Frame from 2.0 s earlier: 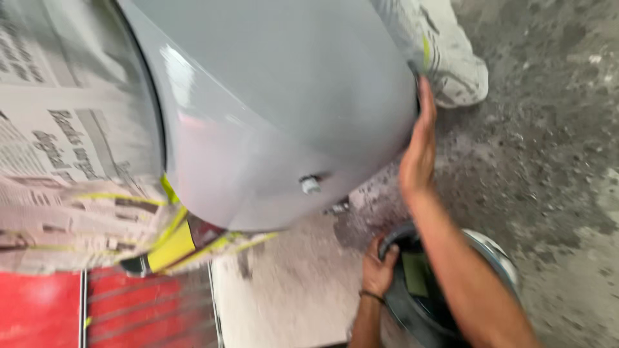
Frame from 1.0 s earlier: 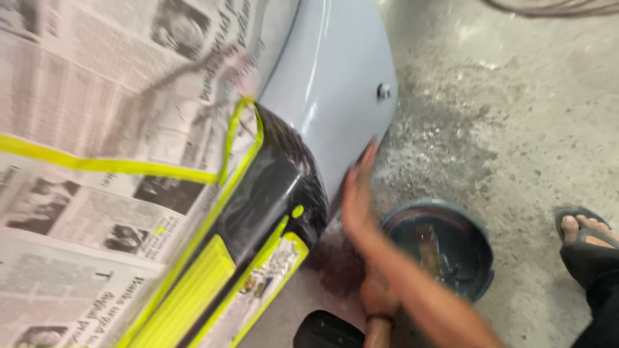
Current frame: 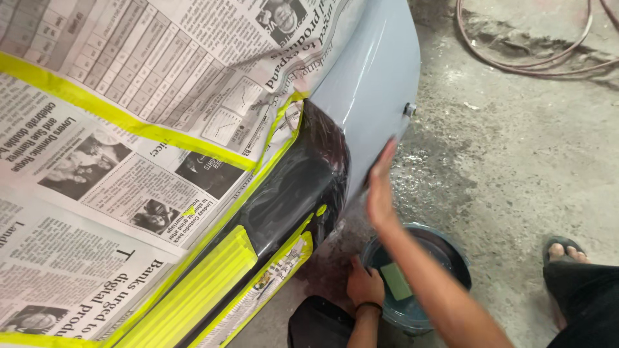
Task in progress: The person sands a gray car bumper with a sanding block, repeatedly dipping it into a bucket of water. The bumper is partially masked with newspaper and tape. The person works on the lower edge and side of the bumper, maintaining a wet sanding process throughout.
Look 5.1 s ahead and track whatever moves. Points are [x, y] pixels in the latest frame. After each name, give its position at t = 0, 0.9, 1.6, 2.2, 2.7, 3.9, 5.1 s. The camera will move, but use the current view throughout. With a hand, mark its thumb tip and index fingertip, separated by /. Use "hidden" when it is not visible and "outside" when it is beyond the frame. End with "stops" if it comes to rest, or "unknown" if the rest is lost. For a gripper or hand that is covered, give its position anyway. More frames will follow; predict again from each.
dark sanding block: [375, 166] [358, 148] [373, 71] outside [380, 50] [363, 176] [343, 212]
blue-gray plastic bucket: [418, 276] [418, 275] [417, 276] [419, 273] [419, 273] [421, 279] [396, 284]
left hand: [370, 264]/[354, 249] [372, 263]/[358, 251] [378, 264]/[360, 251] [378, 260]/[362, 250] [376, 257]/[363, 249] [371, 267]/[358, 255] [354, 276]/[334, 262]
right hand: [377, 168]/[394, 139] [339, 170]/[358, 131] [369, 87]/[367, 41] outside [374, 63]/[374, 15] [345, 193]/[365, 156] [335, 212]/[350, 192]

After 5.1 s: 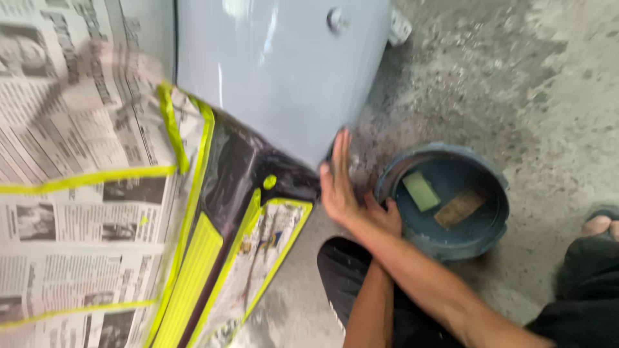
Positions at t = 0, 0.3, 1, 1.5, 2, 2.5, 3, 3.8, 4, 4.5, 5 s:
dark sanding block: [334, 153] [379, 62] [329, 177] [341, 124] [358, 49] [351, 54] [304, 110] [292, 42] [332, 84] [325, 75] [294, 94]
right hand: [320, 158]/[341, 124] [375, 70]/[388, 49] [328, 170]/[338, 159] [354, 142]/[352, 134] [345, 92]/[364, 54] [346, 88]/[365, 47] [292, 156]/[285, 119] [292, 97]/[302, 45] [303, 93]/[316, 42] [309, 113]/[324, 66] [309, 108]/[290, 79]

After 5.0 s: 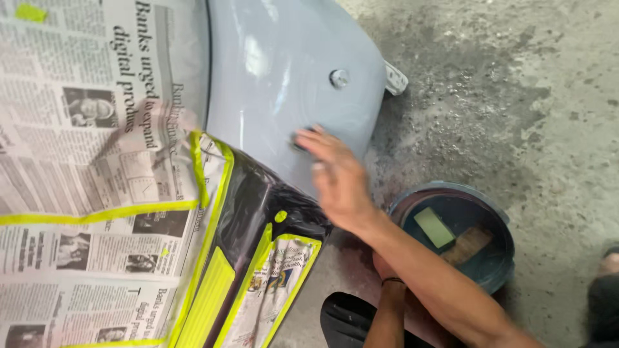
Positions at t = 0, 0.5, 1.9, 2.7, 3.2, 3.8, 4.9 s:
dark sanding block: [305, 141] [369, 97] [362, 72] [369, 137] [442, 208] hidden hidden
blue-gray plastic bucket: [449, 240] [450, 240] [449, 243] [458, 245] [469, 233] [472, 217] [473, 221]
left hand: [401, 239]/[380, 229] [398, 234]/[379, 226] [400, 241]/[377, 233] [401, 241]/[383, 235] [409, 224]/[397, 218] [411, 214]/[406, 209] [415, 217]/[414, 213]
right hand: [318, 153]/[301, 129] [344, 91]/[352, 64] [351, 105]/[365, 75] [364, 140]/[379, 112] [428, 188]/[440, 203] [457, 234]/[459, 221] [444, 257]/[439, 228]

